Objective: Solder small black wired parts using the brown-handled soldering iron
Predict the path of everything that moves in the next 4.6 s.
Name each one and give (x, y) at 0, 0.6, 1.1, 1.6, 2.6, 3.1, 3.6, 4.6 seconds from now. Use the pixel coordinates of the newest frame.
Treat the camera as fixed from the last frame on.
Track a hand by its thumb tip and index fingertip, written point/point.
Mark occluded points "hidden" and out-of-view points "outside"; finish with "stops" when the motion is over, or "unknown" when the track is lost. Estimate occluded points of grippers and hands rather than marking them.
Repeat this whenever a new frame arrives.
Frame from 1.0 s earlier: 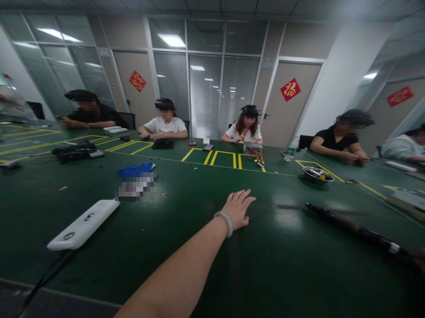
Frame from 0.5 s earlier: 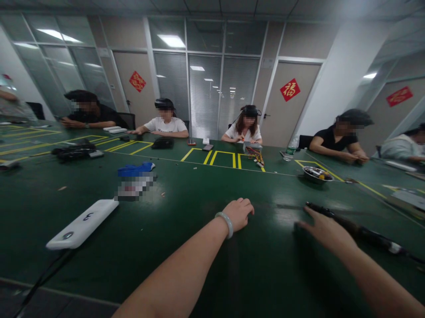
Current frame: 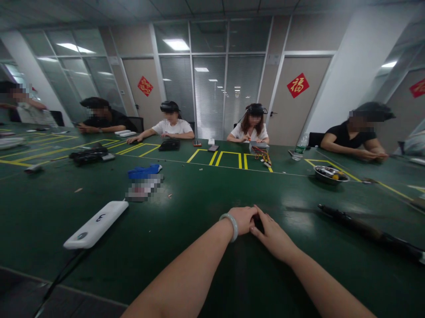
brown-handled soldering iron: (365, 231) (365, 231) (365, 231) (373, 233) (234, 202) (233, 201) (234, 204) (231, 204)
black cable with connector: outside outside outside outside (311, 222) (297, 220) (292, 215) (282, 216)
left hand: (254, 221)/(256, 216) (254, 220)/(257, 217) (260, 221)/(258, 218) (261, 221)/(259, 218) (256, 214)/(257, 197) (255, 211)/(256, 202) (258, 218)/(261, 211) (261, 216)/(261, 214)
right hand: (251, 228)/(256, 206) (252, 228)/(253, 207) (281, 208)/(288, 193) (398, 233)/(409, 244) (257, 205)/(257, 200) (287, 221)/(287, 222) (281, 214)/(278, 213) (271, 218)/(270, 218)

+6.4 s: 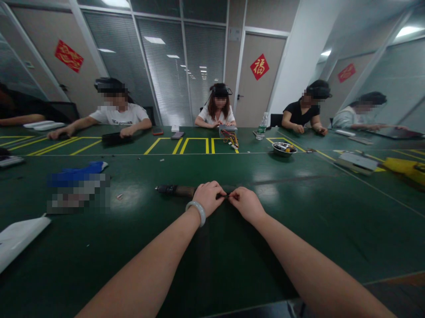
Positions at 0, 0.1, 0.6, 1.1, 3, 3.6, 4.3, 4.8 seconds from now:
brown-handled soldering iron: (187, 192) (188, 192) (188, 192) (187, 191) (308, 188) stops
black cable with connector: (228, 196) (228, 196) (228, 196) (228, 192) (354, 206) stops
left hand: (224, 198)/(224, 196) (224, 197)/(224, 196) (225, 197)/(224, 197) (225, 197)/(225, 190) (227, 210)/(230, 206) (229, 203)/(228, 203) (227, 197)/(229, 195) (221, 190)/(223, 189)
right hand: (232, 198)/(231, 199) (232, 198)/(231, 198) (232, 197)/(231, 198) (232, 197)/(230, 198) (213, 204)/(208, 194) (225, 197)/(223, 189) (227, 192)/(221, 189) (248, 177)/(224, 194)

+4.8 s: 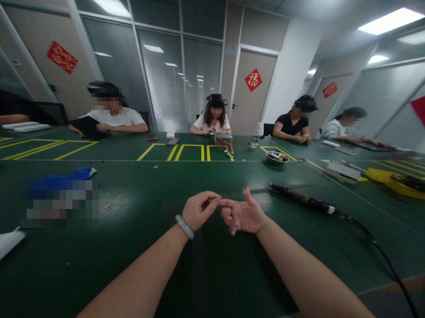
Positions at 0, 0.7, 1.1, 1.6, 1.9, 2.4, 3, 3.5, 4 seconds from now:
brown-handled soldering iron: (301, 198) (301, 198) (294, 195) (193, 190) (184, 194) stops
black cable with connector: (346, 217) (346, 217) (359, 226) (246, 208) (246, 204) (247, 197) (240, 202) (230, 207) (223, 208)
left hand: (217, 200)/(220, 199) (229, 227)/(234, 209) (230, 227)/(230, 198) (220, 200)/(216, 180) (206, 190)/(208, 181) (213, 210)/(215, 197) (219, 209)/(220, 205) stops
right hand: (244, 187)/(220, 204) (332, 205)/(340, 200) (310, 206)/(313, 199) (213, 198)/(216, 191) (214, 205)/(223, 186) (245, 195)/(247, 198) (240, 203)/(237, 204) (231, 207)/(231, 208) (226, 211)/(228, 212)

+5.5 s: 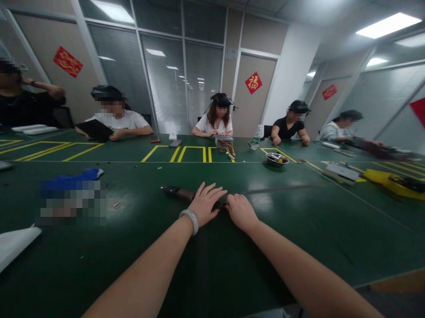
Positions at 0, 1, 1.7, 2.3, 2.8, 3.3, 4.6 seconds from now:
brown-handled soldering iron: (190, 195) (302, 198) (302, 198) (302, 198) (302, 199) hidden (205, 196)
black cable with connector: (226, 204) (381, 247) (347, 217) (347, 217) (371, 234) hidden (251, 190)
left hand: (218, 209)/(227, 193) (221, 209)/(226, 204) (218, 218)/(213, 220) (221, 217)/(214, 220) (222, 217)/(215, 220) (222, 217)/(215, 219) (212, 201)/(212, 191)
right hand: (226, 206)/(228, 205) (337, 212)/(336, 209) (222, 214)/(216, 202) (255, 199)/(255, 190) (320, 211)/(327, 203) unknown

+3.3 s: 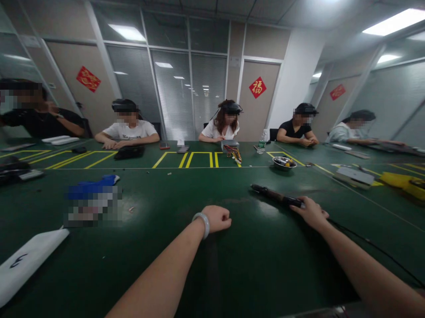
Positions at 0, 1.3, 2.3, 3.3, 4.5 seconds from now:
brown-handled soldering iron: hidden (215, 202) (201, 207) stops
black cable with connector: hidden (259, 195) (255, 212) (241, 210) (237, 206)
left hand: (232, 222)/(224, 225) (221, 206)/(221, 196) (218, 199)/(216, 198) (233, 211)/(234, 209) (233, 211)/(234, 209)

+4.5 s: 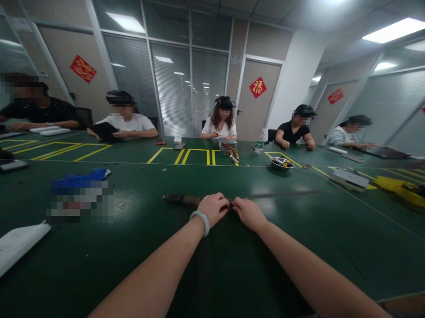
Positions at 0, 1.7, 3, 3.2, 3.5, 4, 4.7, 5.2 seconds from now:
brown-handled soldering iron: (193, 201) (298, 200) hidden (298, 198) (271, 194) (185, 206) stops
black cable with connector: (232, 204) (336, 216) hidden (351, 225) (321, 217) (243, 211) (249, 196) (245, 208)
left hand: (227, 209)/(228, 207) (227, 215)/(224, 213) (234, 227)/(238, 211) (234, 226)/(238, 211) (234, 225)/(238, 211) (221, 197)/(220, 187) (226, 207)/(225, 201) (227, 206)/(223, 206)
right hand: (235, 207)/(233, 207) (285, 202)/(287, 194) unknown

